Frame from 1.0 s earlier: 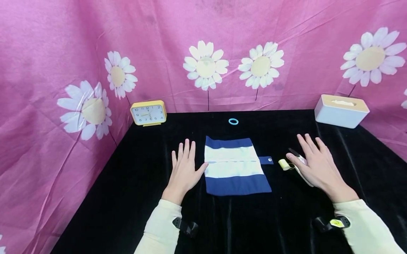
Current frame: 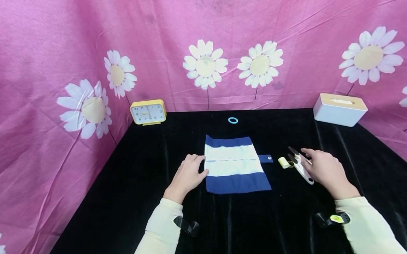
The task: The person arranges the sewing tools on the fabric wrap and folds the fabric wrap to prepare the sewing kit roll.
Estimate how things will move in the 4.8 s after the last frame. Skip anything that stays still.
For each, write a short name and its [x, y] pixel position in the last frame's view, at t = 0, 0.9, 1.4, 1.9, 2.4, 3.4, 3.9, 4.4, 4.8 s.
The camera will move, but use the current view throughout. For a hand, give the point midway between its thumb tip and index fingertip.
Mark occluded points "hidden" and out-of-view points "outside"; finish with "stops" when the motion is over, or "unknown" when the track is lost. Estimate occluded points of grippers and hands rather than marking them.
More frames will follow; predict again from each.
white-handled thread snips with black tip: [300, 157] [303, 157] [273, 143] [251, 141] [250, 144] stops
right hand: [309, 156] [310, 155] [281, 142] [258, 135] [256, 137] [256, 139] stops

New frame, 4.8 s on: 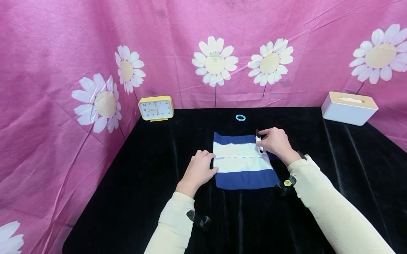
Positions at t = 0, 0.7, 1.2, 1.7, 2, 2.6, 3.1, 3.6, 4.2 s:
white-handled thread snips with black tip: [259, 142] [259, 142] [257, 142] [260, 143] [262, 146] [262, 148] [264, 153] [265, 157] [266, 159]
right hand: [265, 139] [264, 139] [262, 140] [264, 139] [264, 141] [264, 140] [263, 145] [265, 149] [268, 152]

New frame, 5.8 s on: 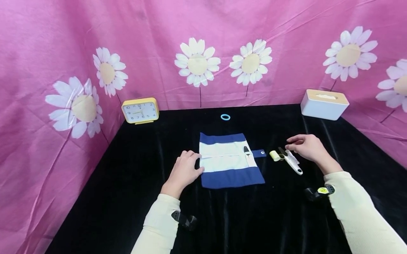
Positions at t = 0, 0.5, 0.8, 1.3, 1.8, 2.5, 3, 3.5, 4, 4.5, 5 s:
small pale pink seam ripper with clear cap: [293, 157] [293, 157] [293, 157] [276, 148] [250, 146] [238, 146] [235, 147] [234, 148] [234, 149] [236, 150] [236, 153]
right hand: [293, 145] [293, 151] [294, 152] [279, 143] [255, 140] [242, 139] [239, 140] [239, 142] [238, 143] [238, 145] [237, 148]

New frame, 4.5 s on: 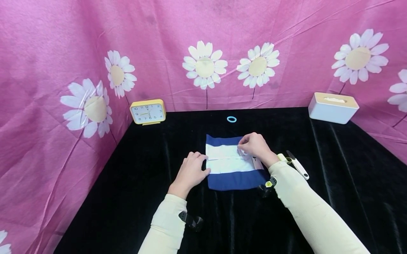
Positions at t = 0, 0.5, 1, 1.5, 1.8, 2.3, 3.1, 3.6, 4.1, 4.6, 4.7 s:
small pale pink seam ripper with clear cap: [242, 152] [242, 155] [243, 157] stops
right hand: [244, 147] [244, 150] [245, 153] [245, 154] [247, 149] [280, 148] [299, 157] [299, 160] [299, 162] [300, 153] [296, 150]

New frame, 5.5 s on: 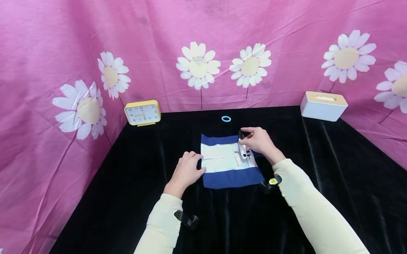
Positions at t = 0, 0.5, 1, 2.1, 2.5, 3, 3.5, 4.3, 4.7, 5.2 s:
white-handled thread snips with black tip: [242, 145] [234, 142] [232, 141] [231, 143] [230, 144] [229, 143] [229, 144] [228, 146] stops
right hand: [246, 136] [237, 131] [237, 131] [235, 136] [234, 138] [234, 138] [232, 140] stops

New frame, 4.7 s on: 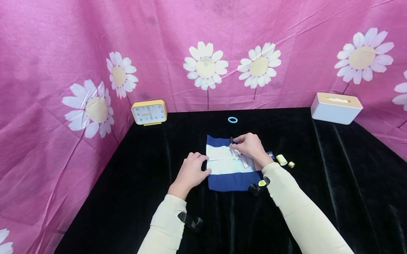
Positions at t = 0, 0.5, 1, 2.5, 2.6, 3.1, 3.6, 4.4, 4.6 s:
white-handled thread snips with black tip: [233, 148] [234, 150] [235, 151] [237, 161] stops
right hand: [237, 145] [236, 142] [237, 142] [239, 151] [239, 151] [240, 147] [267, 135] [295, 165] [296, 161]

